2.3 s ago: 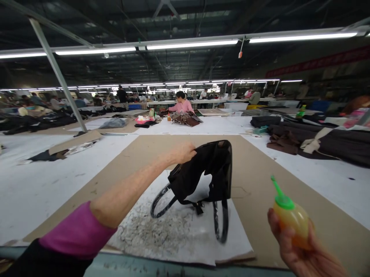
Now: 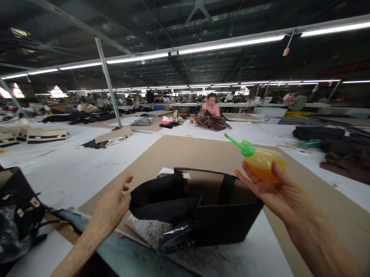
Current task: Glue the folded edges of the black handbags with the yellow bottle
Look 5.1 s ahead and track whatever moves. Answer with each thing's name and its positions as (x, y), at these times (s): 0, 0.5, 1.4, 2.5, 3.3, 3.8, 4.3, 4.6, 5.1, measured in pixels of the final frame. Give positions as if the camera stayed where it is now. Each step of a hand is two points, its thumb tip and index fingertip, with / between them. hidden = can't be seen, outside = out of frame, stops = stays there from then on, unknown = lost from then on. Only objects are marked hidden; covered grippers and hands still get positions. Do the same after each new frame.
black handbag: (199, 209) (206, 209) (214, 197) (182, 207) (181, 207) (181, 206) (182, 204) (182, 202) (183, 199)
yellow glue bottle with green nozzle: (264, 164) (264, 169) (276, 181) (288, 186) (278, 177) (278, 179) (271, 197) (262, 207) (250, 225)
left hand: (127, 193)/(132, 179) (183, 183)/(174, 176) (183, 161)/(187, 159) (204, 166)/(202, 169) (204, 168)/(201, 170) (203, 168)/(200, 171) (204, 168)/(203, 172) (203, 168)/(201, 172) (203, 170)/(200, 173)
right hand: (269, 164)/(267, 155) (270, 169)/(262, 158) (286, 179)/(272, 170) (292, 191)/(296, 175) (278, 183)/(286, 171) (280, 183)/(286, 172) (272, 202)/(277, 188) (263, 212)/(269, 201) (249, 229)/(254, 216)

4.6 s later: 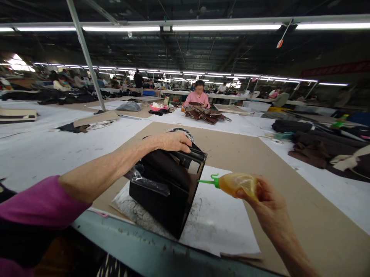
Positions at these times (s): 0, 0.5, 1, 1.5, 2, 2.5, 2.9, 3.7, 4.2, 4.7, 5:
black handbag: (166, 183) (167, 181) (167, 181) (166, 181) (158, 165) (158, 193) (153, 197) (150, 203) (151, 202) (155, 200) (157, 198)
yellow glue bottle with green nozzle: (237, 185) (225, 200) (219, 212) (213, 228) (223, 209) (221, 204) (218, 204) (218, 208) (217, 217) (215, 232) (214, 241)
left hand: (188, 152)/(186, 155) (188, 153)/(185, 156) (187, 155)/(185, 158) (184, 157)/(184, 161) (172, 139)/(170, 141) (170, 187)/(174, 177) (168, 196)/(172, 186) (160, 204)/(169, 194) (165, 202)/(170, 191) (169, 201)/(172, 189) (169, 198)/(173, 188)
right hand: (237, 189)/(243, 179) (224, 203)/(229, 193) (218, 216)/(222, 204) (212, 233)/(216, 219) (226, 209)/(227, 202) (221, 204)/(225, 197) (217, 207)/(222, 199) (217, 209)/(222, 203) (218, 217)/(220, 209) (216, 233)/(217, 223) (215, 242)/(214, 231)

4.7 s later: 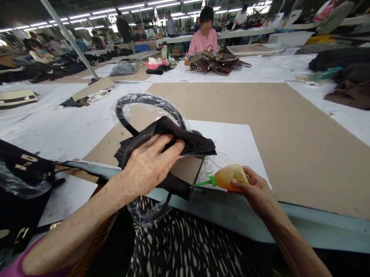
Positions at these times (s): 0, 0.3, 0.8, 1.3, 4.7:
black handbag: (165, 155) (167, 154) (169, 152) (169, 153) (186, 152)
yellow glue bottle with green nozzle: (230, 178) (230, 185) (236, 186) (232, 191) (327, 170)
left hand: (180, 155)/(183, 144) (180, 153)/(184, 143) (179, 153)/(184, 142) (180, 154)/(185, 142) (221, 132)/(203, 129)
right hand: (232, 179)/(232, 171) (231, 185)/(229, 177) (239, 186)/(235, 177) (235, 191)/(231, 183) (318, 179)/(317, 160)

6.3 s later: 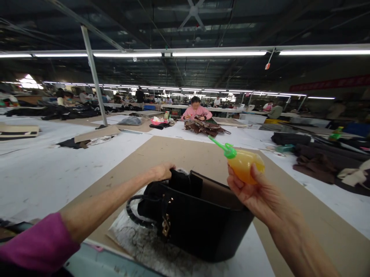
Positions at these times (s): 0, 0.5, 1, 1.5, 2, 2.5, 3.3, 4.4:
black handbag: (195, 217) (192, 217) (193, 215) (196, 216) (195, 214) (190, 216) (154, 211) (159, 211)
yellow glue bottle with green nozzle: (245, 165) (245, 164) (240, 163) (243, 165) (241, 166) (253, 169) (279, 210) (252, 192)
left hand: (169, 181)/(175, 179) (180, 190)/(185, 187) (205, 190)/(192, 182) (190, 185)/(188, 183) (192, 187)/(194, 185) (188, 187)/(191, 183) (181, 181)/(185, 178) (184, 185)/(188, 182)
right hand: (246, 167)/(241, 159) (245, 165)/(241, 157) (240, 165)/(239, 158) (245, 168)/(241, 160) (241, 164)/(240, 160) (255, 170)/(249, 162) (282, 219)/(273, 196) (251, 200)/(258, 184)

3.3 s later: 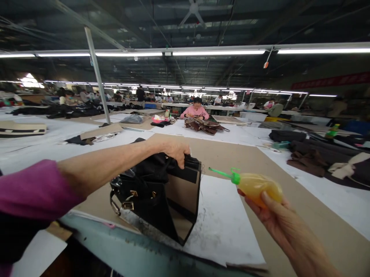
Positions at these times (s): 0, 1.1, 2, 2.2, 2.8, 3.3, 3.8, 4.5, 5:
black handbag: (158, 192) (162, 194) (163, 193) (163, 192) (163, 193) (164, 193) (161, 192) (145, 194) (138, 212)
yellow glue bottle with green nozzle: (258, 189) (238, 174) (235, 181) (235, 183) (229, 197) (225, 210) (222, 218) (225, 213) (212, 204)
left hand: (181, 169)/(184, 167) (183, 173)/(187, 171) (185, 173)/(188, 172) (184, 173)/(188, 172) (186, 174)/(187, 172) (185, 174)/(189, 173) (185, 180)/(186, 178) (167, 181)/(170, 182) (165, 194)/(169, 195)
right hand: (259, 193)/(256, 179) (236, 180)/(243, 169) (235, 185)/(241, 175) (235, 187)/(240, 177) (228, 202)/(231, 190) (225, 215)/(226, 204) (221, 219)/(224, 212) (227, 212)/(227, 205) (211, 202)/(214, 198)

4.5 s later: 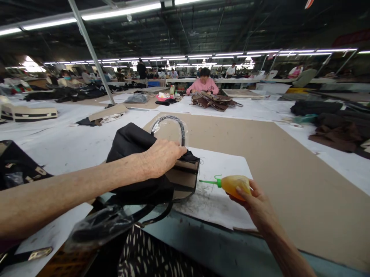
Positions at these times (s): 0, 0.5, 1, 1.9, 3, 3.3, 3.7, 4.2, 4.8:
black handbag: (151, 169) (146, 185) (146, 189) (144, 193) (144, 195) stops
yellow glue bottle with green nozzle: (235, 186) (221, 178) (220, 184) (221, 191) (219, 202) (219, 210) (224, 213) (222, 227) (222, 228)
left hand: (173, 157)/(177, 158) (172, 169)/(176, 170) (171, 175)/(176, 176) (169, 181)/(175, 180) (170, 184)/(174, 182) (168, 185)/(174, 184) (170, 184)/(174, 184) stops
right hand: (238, 186)/(237, 179) (221, 177)/(224, 172) (221, 183)/(222, 180) (220, 189)/(220, 184) (218, 204)/(217, 197) (219, 213)/(216, 203) (222, 214)/(220, 203) (222, 230)/(218, 217) (222, 227)/(218, 219)

